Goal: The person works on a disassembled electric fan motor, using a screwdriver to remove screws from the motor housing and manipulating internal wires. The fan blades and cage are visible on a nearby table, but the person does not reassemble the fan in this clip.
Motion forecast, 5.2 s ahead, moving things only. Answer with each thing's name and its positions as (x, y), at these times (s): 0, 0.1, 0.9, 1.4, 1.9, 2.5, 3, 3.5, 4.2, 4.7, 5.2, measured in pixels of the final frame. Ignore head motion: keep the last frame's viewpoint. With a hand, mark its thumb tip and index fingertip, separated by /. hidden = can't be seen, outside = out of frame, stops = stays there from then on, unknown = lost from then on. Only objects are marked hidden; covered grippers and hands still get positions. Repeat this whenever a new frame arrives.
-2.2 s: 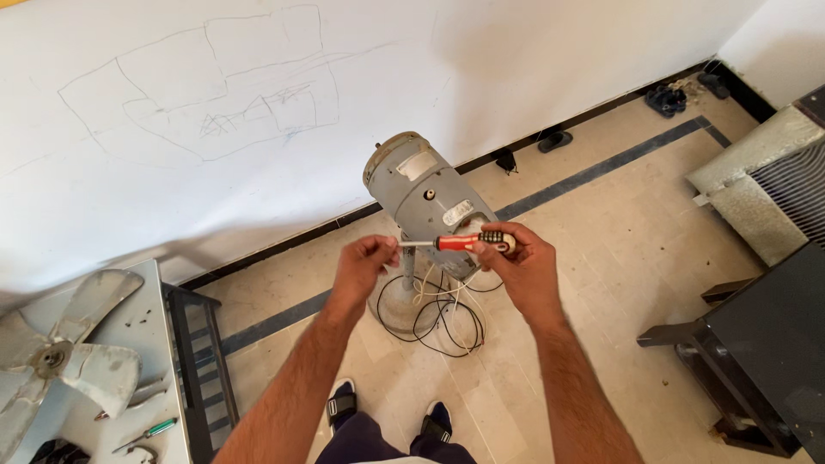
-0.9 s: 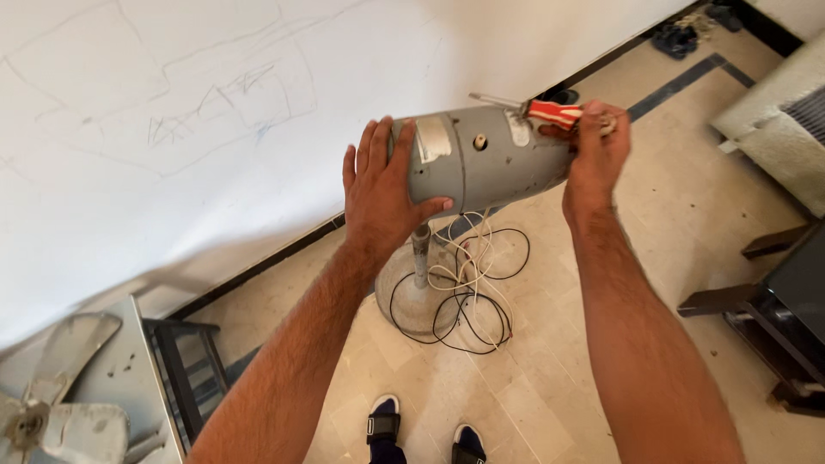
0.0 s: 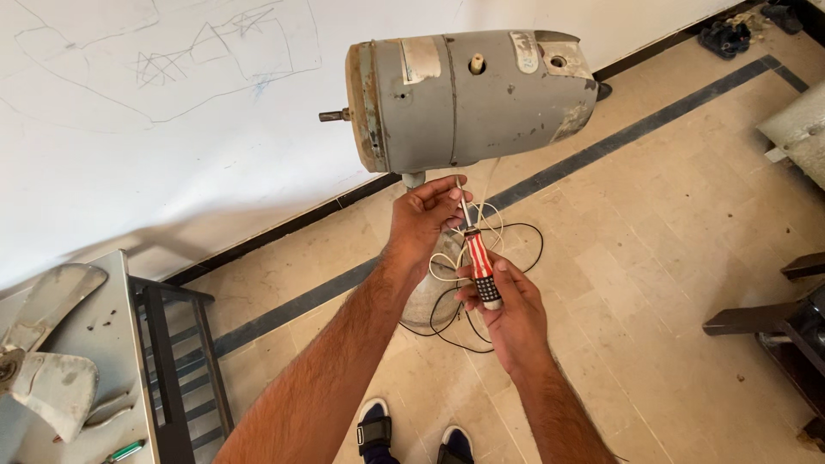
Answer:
screwdriver with stars-and-stripes handle: (478, 253) (474, 252) (468, 245) (468, 241) stops
left hand: (458, 191)/(465, 180) (458, 189)/(464, 179) (457, 182)/(461, 171) (458, 181)/(463, 170) (457, 179)/(463, 169) (473, 195)/(465, 178) (477, 230)/(468, 219) (477, 231)/(463, 221) (477, 234)/(463, 223) (478, 228)/(467, 220) (481, 228)/(469, 223)
right hand: (502, 262)/(475, 252) (498, 263)/(470, 252) (489, 254)/(460, 245) (475, 255)/(463, 240) (486, 259)/(467, 242) (483, 255)/(468, 239) (477, 254)/(477, 239) (470, 265)/(470, 251) (472, 268)/(469, 254) (483, 265)/(472, 253) (487, 260)/(469, 255)

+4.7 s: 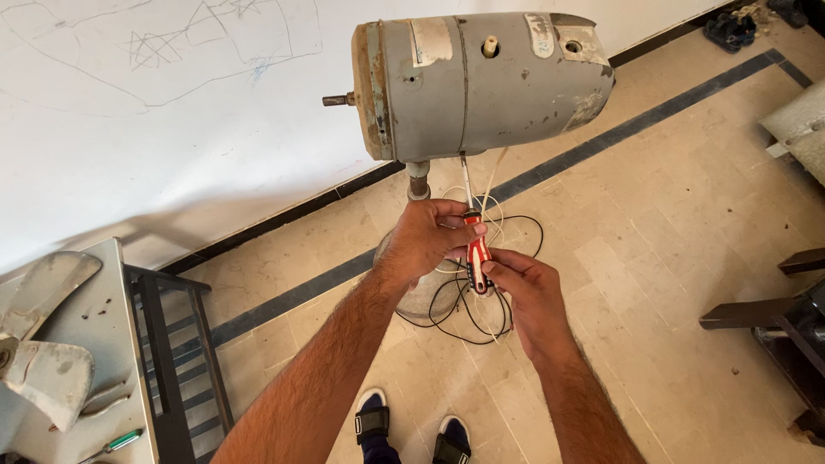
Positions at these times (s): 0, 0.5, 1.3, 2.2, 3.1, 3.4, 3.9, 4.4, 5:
left hand: (484, 225)/(471, 216) (486, 226)/(474, 220) (482, 230)/(473, 236) (480, 237)/(468, 230) (477, 229)/(475, 216) (479, 229)/(477, 217) (477, 230)/(474, 212) (481, 231)/(479, 214) (476, 221)/(473, 207)
right hand: (487, 264)/(475, 251) (492, 259)/(473, 253) (490, 259)/(475, 248) (473, 276)/(477, 250) (484, 268)/(480, 251) (486, 264)/(479, 252) (481, 267)/(478, 252) (476, 271)/(480, 252) (470, 274)/(479, 254)

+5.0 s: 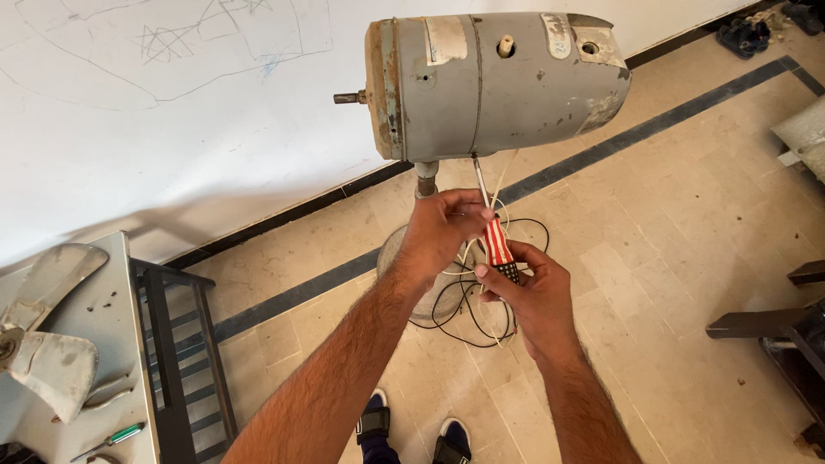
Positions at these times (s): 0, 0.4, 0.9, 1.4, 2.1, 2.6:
left hand: (488, 217)/(484, 203) (466, 157)/(478, 159) (460, 162)/(468, 161) (460, 161)/(470, 158) (473, 156)/(474, 156) (463, 155)/(478, 156)
right hand: (481, 269)/(490, 249) (503, 247)/(490, 234) (494, 251)/(487, 234) (498, 251)/(494, 227) (494, 253)/(499, 230) (502, 255)/(507, 234)

